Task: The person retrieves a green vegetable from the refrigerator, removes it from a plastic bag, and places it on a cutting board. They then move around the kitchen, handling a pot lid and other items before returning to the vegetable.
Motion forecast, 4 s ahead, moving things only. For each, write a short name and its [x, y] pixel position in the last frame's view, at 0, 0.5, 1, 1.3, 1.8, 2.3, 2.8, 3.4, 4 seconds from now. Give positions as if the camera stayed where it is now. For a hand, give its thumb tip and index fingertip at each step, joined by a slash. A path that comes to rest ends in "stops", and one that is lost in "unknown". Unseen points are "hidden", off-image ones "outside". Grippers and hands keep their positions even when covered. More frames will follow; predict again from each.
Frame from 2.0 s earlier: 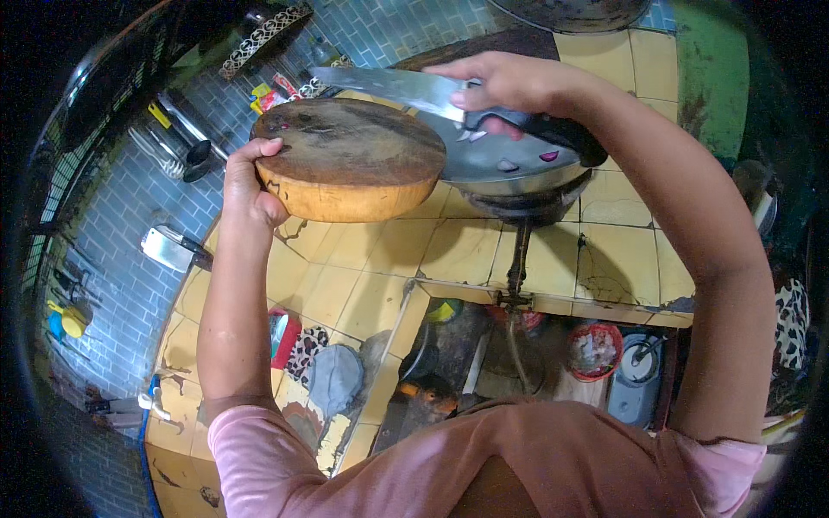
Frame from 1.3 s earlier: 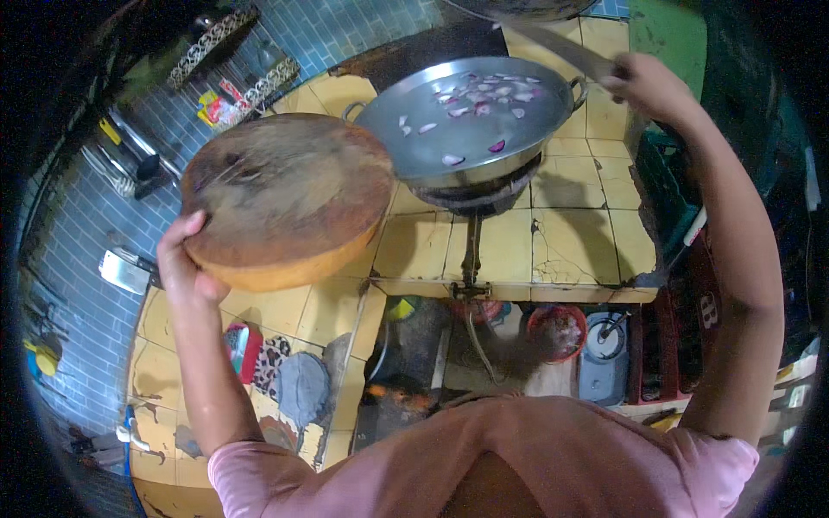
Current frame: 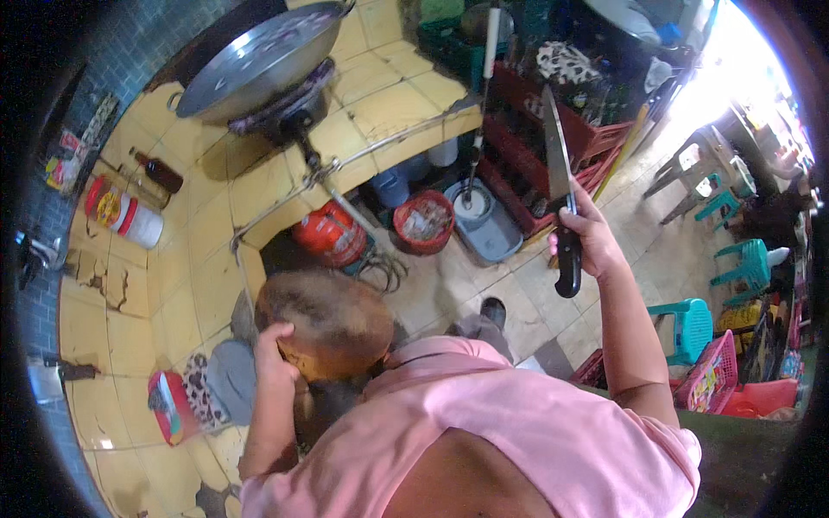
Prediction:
round wooden cutting board: [324, 324] [377, 347] [407, 338] [395, 335] [426, 272] [551, 190] [654, 95] [603, 47] [594, 29]
black-handled kitchen knife: [561, 188] [499, 94] [428, 100] [419, 93] [421, 96] [421, 96] [421, 96] hidden hidden
left hand: [285, 328]/[288, 320] [356, 357]/[350, 357] [401, 358]/[387, 355] [399, 353]/[380, 349] [427, 282]/[410, 270] [546, 200]/[533, 177] [631, 78]/[622, 66] [582, 36]/[573, 30] [586, 18]/[567, 13]
right hand: [559, 214]/[564, 178] [526, 132]/[519, 109] [441, 116]/[447, 102] [425, 114]/[437, 94] [548, 305]/[552, 303] [599, 261]/[598, 256] [720, 132]/[712, 129] [652, 42]/[649, 44] [650, 28]/[645, 26]

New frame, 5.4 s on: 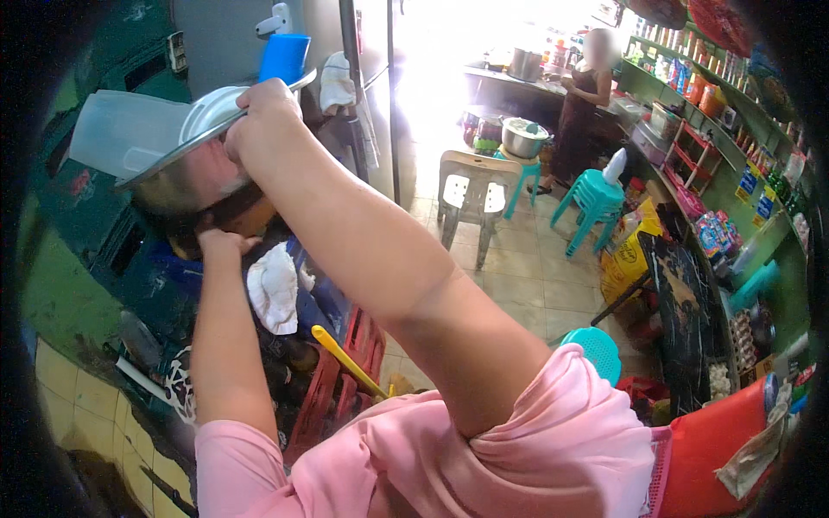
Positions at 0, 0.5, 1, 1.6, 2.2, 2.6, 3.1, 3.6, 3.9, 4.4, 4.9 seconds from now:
round wooden cutting board: [244, 218] [256, 223] hidden hidden [268, 229] [259, 241] [263, 243] [260, 233] stops
metal basin of plastic dishes: [214, 145] [228, 153] [220, 182] [219, 184] [226, 182] [219, 188] stops
left hand: [209, 207]/[228, 199] [223, 211]/[250, 215] [173, 250]/[207, 239] [163, 210]/[168, 216] [177, 209]/[167, 214] [167, 226]/[164, 226] [162, 224]/[163, 224] [162, 224]/[164, 218] [154, 265]/[140, 264] [157, 429]/[145, 401] outside
right hand: [248, 97]/[254, 99] [259, 106]/[268, 115] [248, 144]/[254, 146] [254, 165]/[259, 162] [281, 179]/[277, 182] [270, 203]/[269, 206] [271, 203]/[271, 204] [299, 167]/[300, 167] [366, 218]/[374, 194] [411, 272]/[415, 256] [352, 258]/[347, 246]

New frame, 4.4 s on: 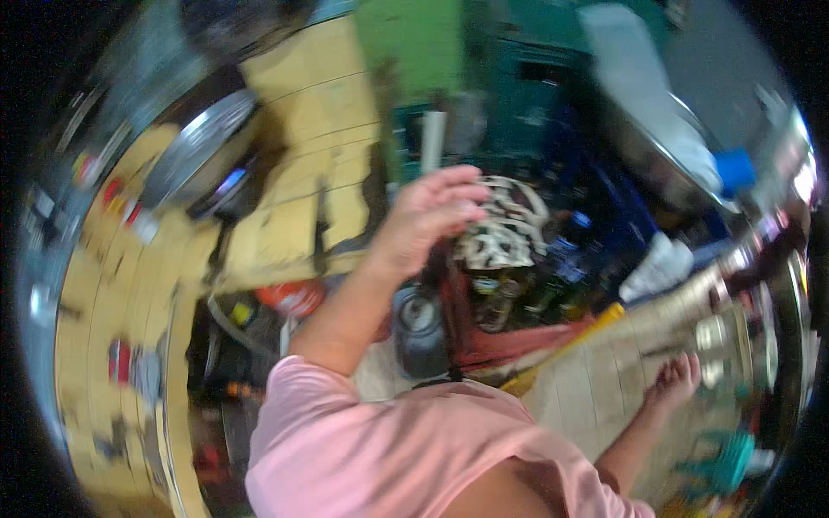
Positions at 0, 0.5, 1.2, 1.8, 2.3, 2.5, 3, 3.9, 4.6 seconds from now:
black-handled kitchen knife: [320, 233] [320, 233] [320, 233] [297, 236] [290, 256] [291, 275] [253, 261] [133, 445] [99, 472]
left hand: [472, 204]/[472, 173] [311, 334]/[312, 334] [324, 251]/[331, 253] [296, 248]/[300, 252] [257, 287]/[260, 283] [246, 286]/[244, 278] [197, 286]/[194, 277] [114, 455]/[106, 463] unknown
right hand: [685, 356]/[693, 350] [690, 308]/[694, 297] [504, 425]/[504, 411] [437, 426]/[439, 413] [431, 367]/[427, 358] [406, 350]/[402, 342] [454, 391]/[452, 383] [304, 362]/[302, 357] [219, 372]/[215, 369]

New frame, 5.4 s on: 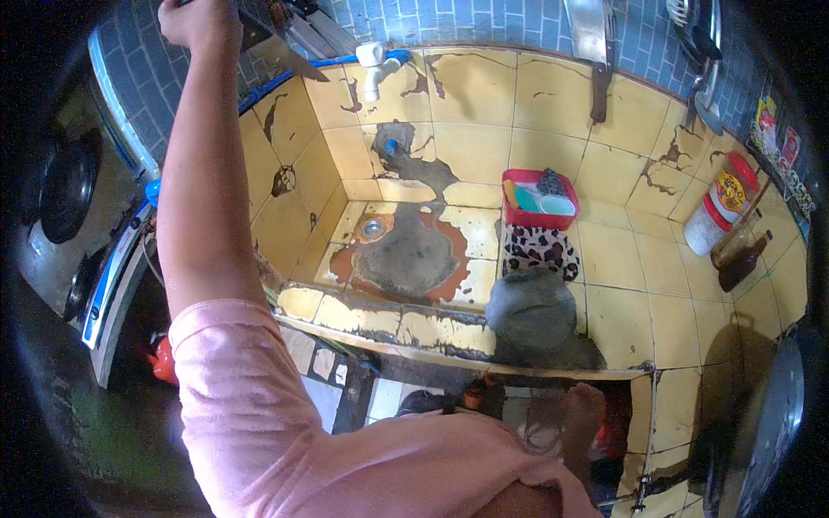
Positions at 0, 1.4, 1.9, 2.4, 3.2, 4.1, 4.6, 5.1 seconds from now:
black-handled kitchen knife: [266, 41] [328, 12] [343, 24] hidden hidden hidden hidden hidden
right hand: [576, 395]/[582, 388] [544, 383]/[559, 377] [535, 408]/[554, 400] outside outside outside outside outside

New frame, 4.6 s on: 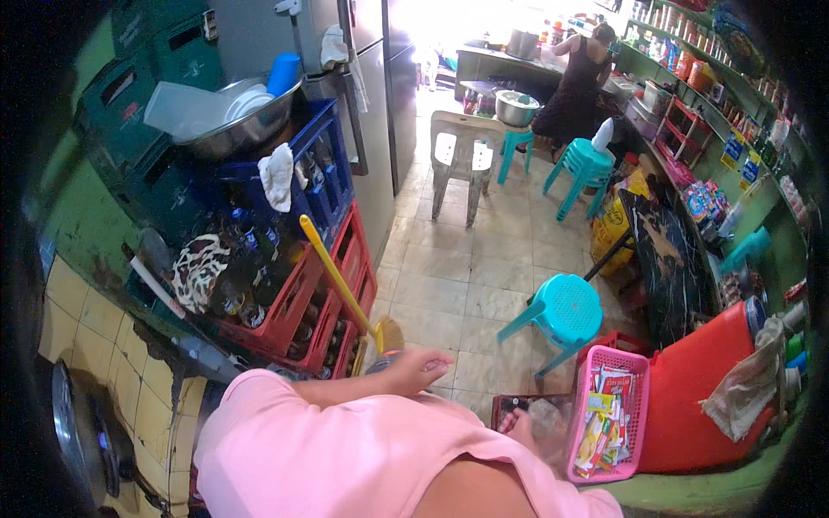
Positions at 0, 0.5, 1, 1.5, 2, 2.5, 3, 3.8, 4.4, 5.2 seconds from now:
lower refrigerator door: [373, 136] [373, 136] [373, 136] [360, 124] [351, 128] [381, 115] [432, 96] [457, 113] [455, 107] [451, 98]
green plastic bag of vegetables: hidden hidden hidden hidden hidden hidden [415, 172] [415, 172] [415, 172] [401, 181]
left hand: [448, 370]/[449, 360] [435, 256]/[434, 255] [381, 114]/[375, 108] [349, 111]/[328, 114] [333, 133]/[315, 130] [456, 116]/[425, 108] [488, 120]/[479, 113] [426, 165]/[421, 165] [421, 190]/[420, 189] [422, 189]/[419, 188]
right hand: [515, 408]/[513, 414] [521, 368]/[519, 370] [511, 193]/[512, 192] [496, 155]/[494, 156] [485, 160]/[475, 156] [494, 99]/[483, 88] [478, 64]/[476, 58] [493, 60]/[494, 57] [502, 61]/[501, 56] [501, 62]/[500, 54]

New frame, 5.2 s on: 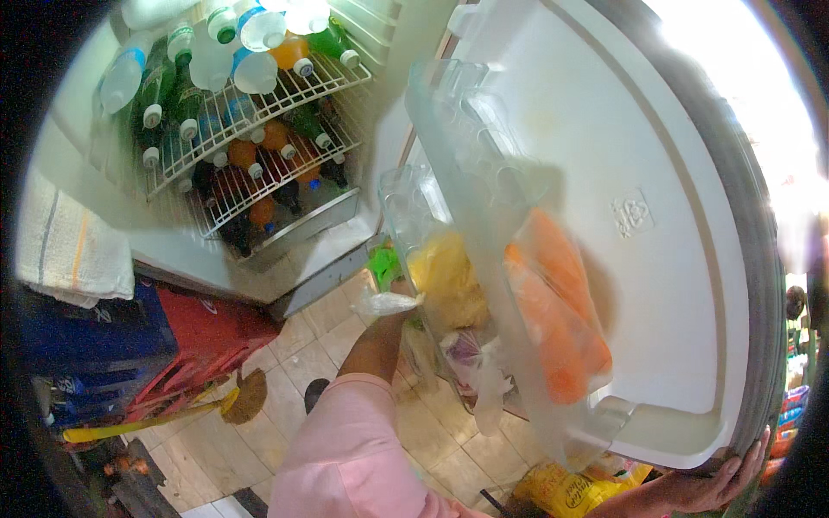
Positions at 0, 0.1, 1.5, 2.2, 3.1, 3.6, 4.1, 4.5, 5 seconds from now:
lower refrigerator door: [596, 246] [595, 245] [587, 291] [587, 288] [595, 297] [596, 301] [598, 308] [599, 315] outside
green plastic bag of vegetables: [386, 269] [385, 268] [400, 306] [400, 312] [397, 329] [384, 343] [370, 343] [325, 391] [248, 490]
left hand: [416, 293]/[415, 286] [416, 291]/[415, 284] [363, 296]/[359, 290] [381, 299]/[379, 299] [395, 316]/[390, 325] [386, 318]/[388, 321] [348, 317]/[363, 305] [285, 344]/[310, 327] [207, 437]/[218, 429]
right hand: [735, 452]/[758, 454] [741, 452]/[762, 452] [752, 433]/[760, 438] [753, 440]/[758, 437] [755, 446]/[761, 439] unknown

